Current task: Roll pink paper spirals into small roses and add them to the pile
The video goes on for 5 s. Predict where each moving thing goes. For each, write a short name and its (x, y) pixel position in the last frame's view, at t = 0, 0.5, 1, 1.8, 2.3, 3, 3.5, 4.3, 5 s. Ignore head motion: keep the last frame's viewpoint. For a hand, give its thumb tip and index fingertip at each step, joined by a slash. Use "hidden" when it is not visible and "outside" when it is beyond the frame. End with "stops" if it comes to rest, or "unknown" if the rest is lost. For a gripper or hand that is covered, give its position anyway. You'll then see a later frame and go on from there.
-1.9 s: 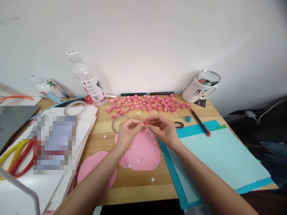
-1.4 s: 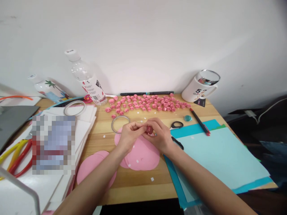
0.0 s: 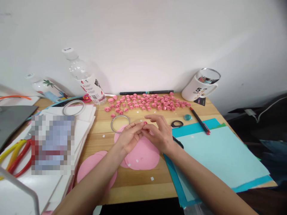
left hand: (157, 123)/(156, 123) (156, 123)/(156, 122) (156, 122)/(155, 120) (155, 121)/(153, 118) (156, 122)/(154, 119) (156, 125)/(158, 122) (155, 127)/(158, 121) (156, 124)/(156, 122) (155, 126)/(158, 122)
right hand: (156, 127)/(155, 128) (155, 129)/(154, 130) (159, 126)/(155, 125) (157, 122)/(156, 124) (157, 122)/(156, 124) (161, 123)/(156, 123) (160, 126)/(158, 128) (156, 126)/(158, 128) (157, 126)/(157, 127)

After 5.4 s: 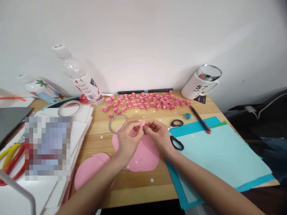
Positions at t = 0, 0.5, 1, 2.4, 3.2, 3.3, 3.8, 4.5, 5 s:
small pink paper rose: (143, 124) (142, 125) (142, 125) (142, 125) (142, 125) (142, 125) (141, 126) (114, 113) (118, 115)
left hand: (154, 126)/(157, 125) (154, 126)/(155, 124) (154, 127)/(156, 125) (153, 125)/(155, 124) (155, 126)/(155, 123) (155, 126)/(156, 123) (153, 126)/(156, 123) (127, 112)/(129, 106) (129, 116)/(131, 108)
right hand: (155, 126)/(155, 124) (155, 127)/(154, 124) (157, 126)/(154, 124) (158, 127)/(155, 127) (155, 126)/(157, 127) (155, 126)/(158, 128) (154, 128)/(157, 131) (151, 133)/(145, 131) (142, 127)/(136, 126)

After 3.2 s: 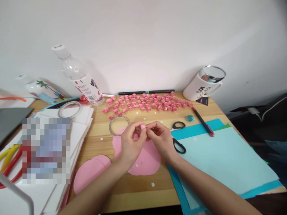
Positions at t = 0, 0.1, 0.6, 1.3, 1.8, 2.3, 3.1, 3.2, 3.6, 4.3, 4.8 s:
small pink paper rose: (143, 127) (143, 128) (142, 128) (115, 114) (118, 116) (121, 120) (111, 115) (111, 114) (113, 117) stops
thin roll of white tape: (119, 126) (119, 126) (119, 126) (119, 126) (122, 124) (126, 130) (125, 124) (125, 124) (126, 125) (128, 127) (125, 125)
black-handled scissors: (175, 134) (175, 134) (175, 134) (175, 134) (175, 134) (175, 134) (175, 133) (173, 132) (148, 137) (143, 135) (168, 118)
left hand: (156, 128)/(156, 125) (156, 128)/(157, 125) (155, 128)/(157, 125) (127, 113)/(129, 107) (129, 118)/(132, 110) (133, 123)/(136, 113) (125, 115)/(124, 108) (124, 116)/(123, 108) (125, 119)/(123, 109) (128, 120)/(127, 110) (127, 120)/(129, 111)
right hand: (156, 128)/(159, 130) (156, 128)/(159, 130) (156, 130)/(158, 133) (152, 136)/(146, 133) (142, 129)/(137, 128) (159, 129)/(154, 122) (192, 135)/(186, 125) (188, 136)/(184, 123) (152, 145)/(157, 130) (147, 141)/(154, 133) (172, 124)/(177, 120)

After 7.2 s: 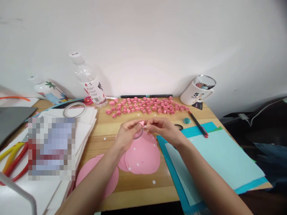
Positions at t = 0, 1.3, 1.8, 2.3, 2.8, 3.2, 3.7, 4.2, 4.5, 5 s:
right hand: (158, 126)/(159, 130) (159, 124)/(162, 123) (158, 126)/(157, 128) (156, 126)/(155, 128) (156, 126)/(156, 130) (157, 126)/(156, 130) (157, 125)/(157, 130) (162, 122)/(164, 125) (161, 125)/(158, 125) (161, 125)/(158, 126)

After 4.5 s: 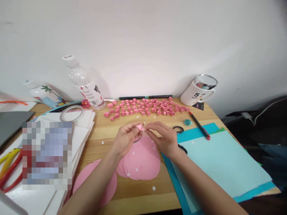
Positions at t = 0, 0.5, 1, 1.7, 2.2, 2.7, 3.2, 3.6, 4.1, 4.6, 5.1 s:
small pink paper rose: (140, 127) (141, 128) (143, 128) (142, 129) (142, 129) (139, 129) (135, 129) (130, 116) (107, 109) (105, 110) (104, 111)
thin roll of white tape: (135, 135) (135, 134) (135, 134) (135, 134) (132, 132) (134, 136) (128, 138) (123, 139) (116, 144) (121, 142) (124, 140)
left hand: (154, 127)/(155, 126) (155, 128)/(157, 127) (156, 128)/(157, 127) (155, 127)/(155, 128) (155, 129)/(156, 126) (147, 120)/(152, 123) (138, 116)/(154, 122) (131, 123)/(134, 113) (133, 137)/(134, 128) (135, 136)/(138, 128) (135, 131)/(139, 122)
right hand: (160, 129)/(156, 129) (160, 129)/(157, 130) (161, 128)/(158, 129) (158, 131)/(153, 126) (157, 131)/(154, 129) (157, 130)/(154, 128) (151, 131)/(148, 129) (142, 117)/(141, 119) (116, 109)/(118, 109) (115, 109)/(118, 110) (133, 107)/(132, 108)

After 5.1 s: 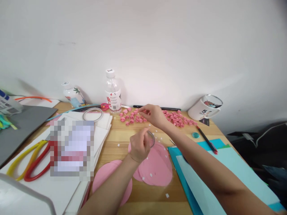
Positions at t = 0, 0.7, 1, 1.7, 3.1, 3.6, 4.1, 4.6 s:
thin roll of white tape: (149, 139) (146, 138) (142, 136) stops
pink spiral-cut paper circle: (156, 166) (155, 163) (157, 153) (163, 136) (159, 136) (161, 138) (159, 148) (158, 150)
left hand: (156, 133)/(160, 126) (154, 127)/(154, 117) (149, 125)/(148, 115) (159, 117)/(169, 124) (171, 134)/(167, 128) (169, 132)/(165, 130) (172, 136)/(170, 137) (170, 137)/(169, 138)
right hand: (152, 112)/(150, 113) (173, 154)/(170, 144) (173, 152)/(174, 148) (182, 127)/(177, 123) (178, 134)/(175, 131) (178, 132)/(175, 130) (174, 138)/(173, 134) (173, 137)/(171, 136)

